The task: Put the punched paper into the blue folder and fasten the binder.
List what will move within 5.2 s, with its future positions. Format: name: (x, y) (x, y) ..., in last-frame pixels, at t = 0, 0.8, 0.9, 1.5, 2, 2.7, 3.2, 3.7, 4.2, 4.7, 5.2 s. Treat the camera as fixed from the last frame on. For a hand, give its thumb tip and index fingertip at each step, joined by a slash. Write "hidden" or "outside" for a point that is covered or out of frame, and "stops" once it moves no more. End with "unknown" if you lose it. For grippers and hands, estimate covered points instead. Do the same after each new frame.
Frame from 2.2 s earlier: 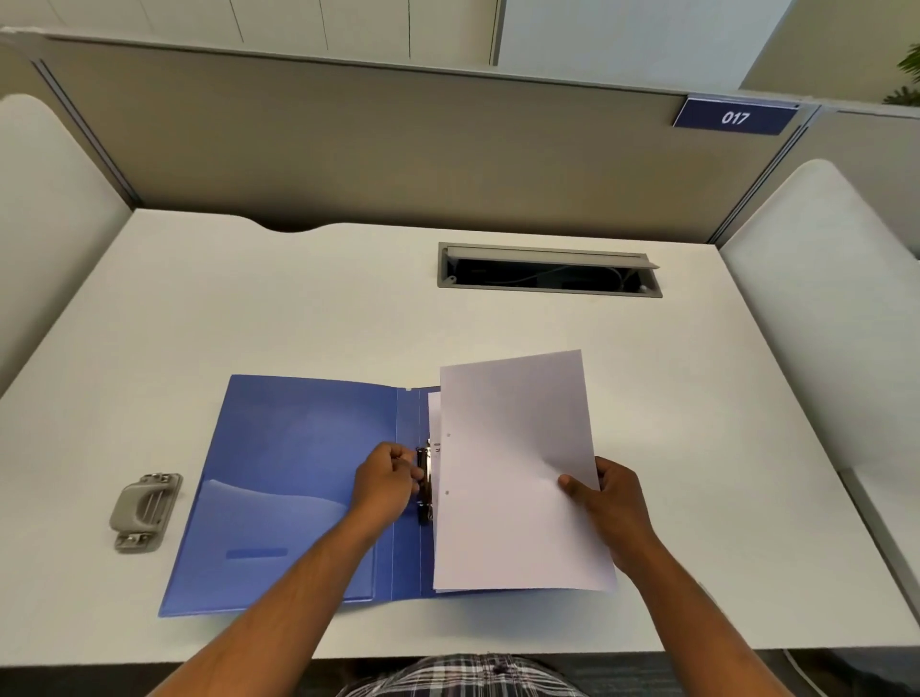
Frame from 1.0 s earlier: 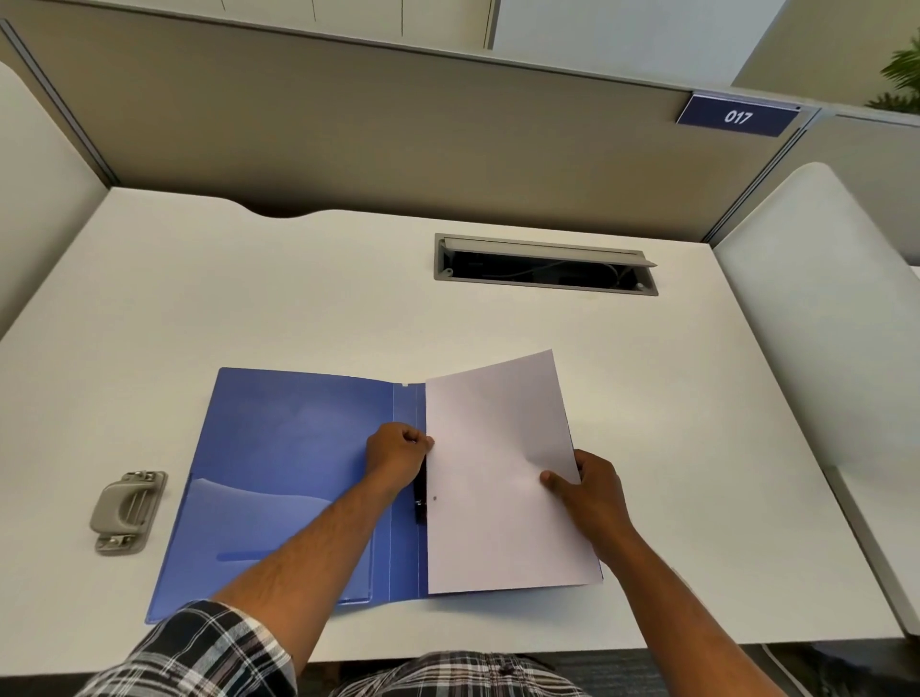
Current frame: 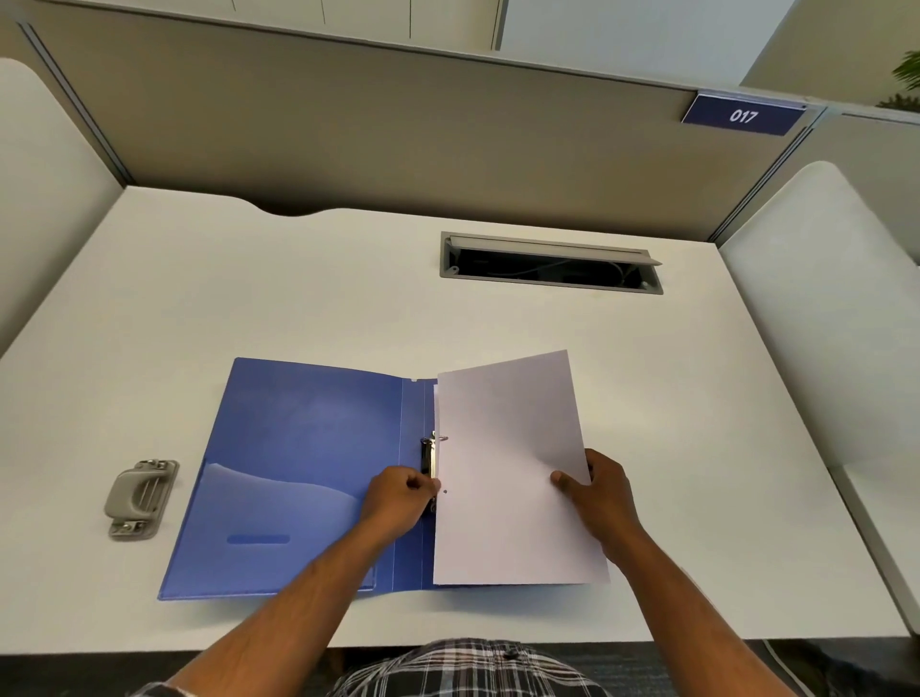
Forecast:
left hand: (438, 481)/(434, 494) (434, 486)/(433, 485) (434, 485)/(430, 477) (432, 483)/(428, 472) (430, 486)/(426, 477) (425, 478)/(427, 481) (410, 474)/(421, 477) (413, 472)/(420, 477) (416, 475)/(422, 482) stops
right hand: (555, 474)/(561, 461) (560, 480)/(572, 463) (567, 482)/(576, 464) (564, 482)/(575, 468) (566, 486)/(576, 474) (577, 484)/(584, 473) (490, 481)/(489, 474) (447, 473)/(445, 475) (447, 475)/(445, 483) stops

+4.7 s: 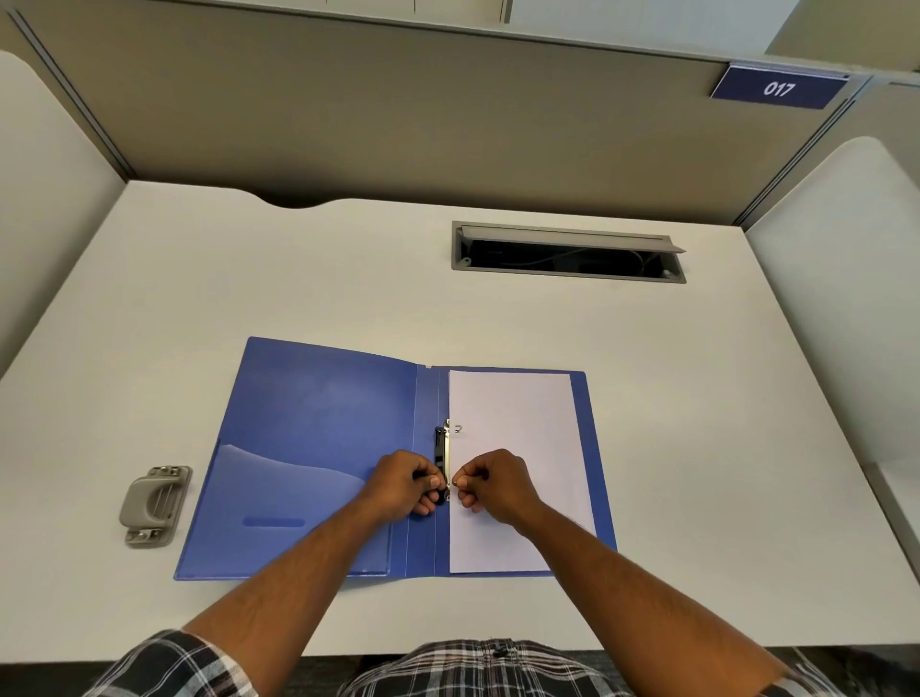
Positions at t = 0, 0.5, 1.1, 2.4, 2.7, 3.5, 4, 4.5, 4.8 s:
left hand: (434, 479)/(439, 487) (437, 479)/(439, 486) (442, 477)/(443, 485) (426, 436)/(438, 415) (431, 432)/(436, 417) (433, 441)/(436, 419) (437, 437)/(441, 421) (432, 447)/(438, 431) (432, 444)/(440, 429)
right hand: (463, 478)/(461, 488) (461, 477)/(460, 488) (451, 473)/(453, 485) (444, 492)/(443, 474) (440, 490)/(439, 471) (428, 491)/(441, 461) (431, 484)/(442, 452) (439, 483)/(445, 460) (442, 479)/(453, 476)

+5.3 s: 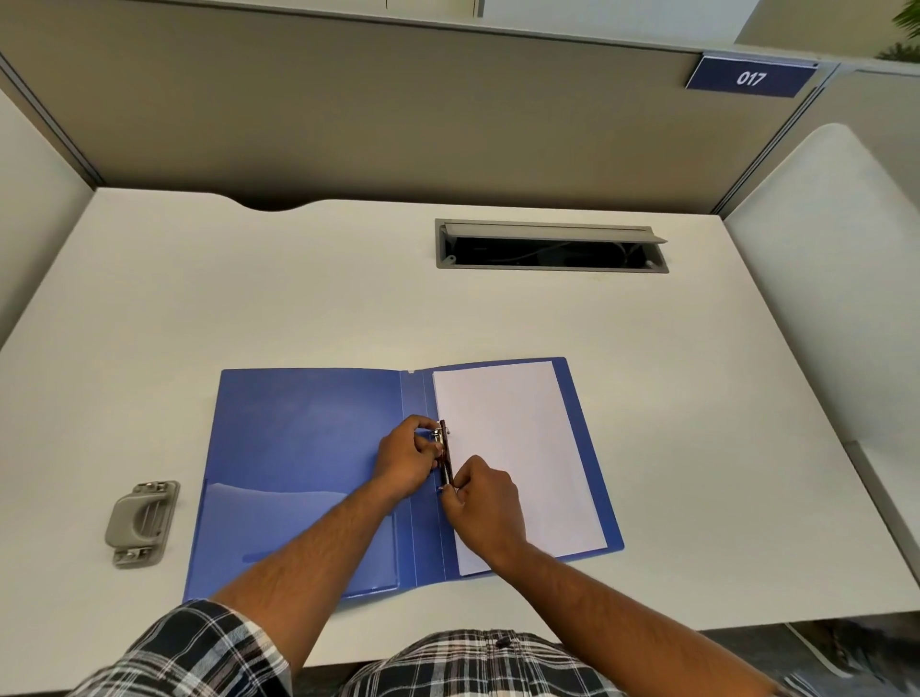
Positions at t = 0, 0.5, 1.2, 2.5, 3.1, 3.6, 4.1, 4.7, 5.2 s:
blue ring binder folder: (408, 476) (408, 477) (409, 476) (409, 477) (409, 475) (409, 477) (408, 476) (414, 469) (436, 471)
left hand: (431, 447)/(436, 428) (433, 450)/(434, 424) (445, 477)/(445, 410) (444, 477)/(451, 413) (434, 474)/(443, 407) (329, 469)/(307, 415) (242, 479)/(207, 448) (236, 446)/(212, 417) (256, 381)/(286, 364)
right hand: (446, 482)/(455, 482) (456, 485)/(466, 468) (452, 497)/(456, 456) (461, 502)/(452, 460) (453, 494)/(455, 452) (505, 469)/(512, 444) (569, 469)/(600, 455) (579, 452)/(606, 454) (585, 451)/(588, 472)

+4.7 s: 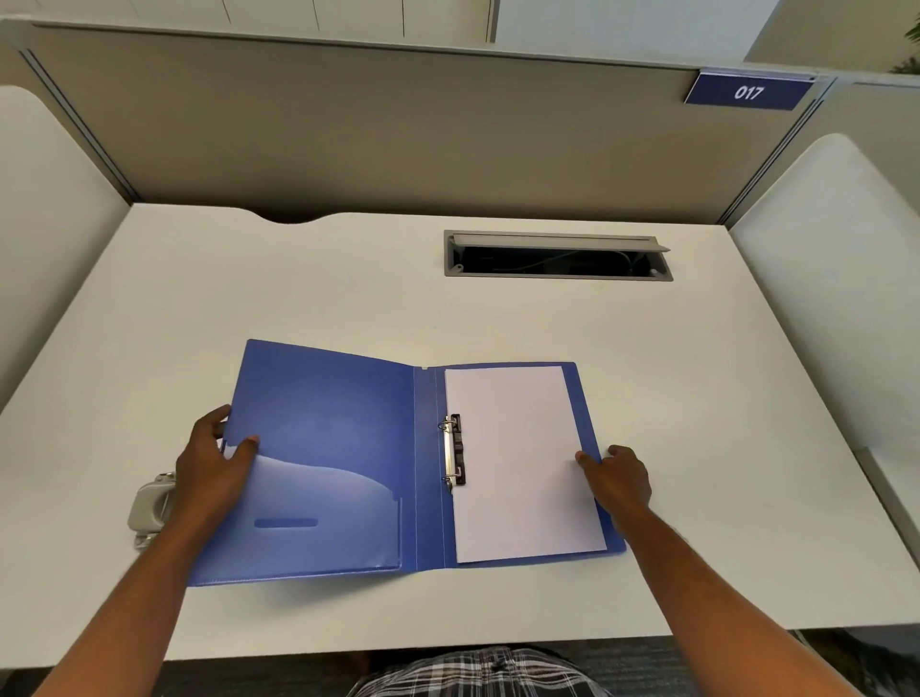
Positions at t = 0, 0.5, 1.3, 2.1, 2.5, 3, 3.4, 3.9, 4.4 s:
blue ring binder folder: (417, 464) (437, 464) (512, 462) (502, 466) (487, 467) (445, 431) (404, 381) (328, 319) (305, 291)
left hand: (250, 437)/(228, 409) (269, 370)/(296, 355) (451, 466)/(437, 423) (459, 465)/(422, 439) (440, 449)/(412, 437) (394, 401)/(369, 396) (348, 367)/(324, 354) (277, 302)/(264, 299) (259, 277)/(245, 274)
right hand: (580, 452)/(607, 456) (586, 451)/(588, 472) (603, 446)/(590, 478) (537, 467)/(554, 474) (522, 463)/(548, 465) (498, 428)/(509, 431) (456, 378)/(463, 382) (389, 320)/(388, 319) (358, 288)/(364, 289)

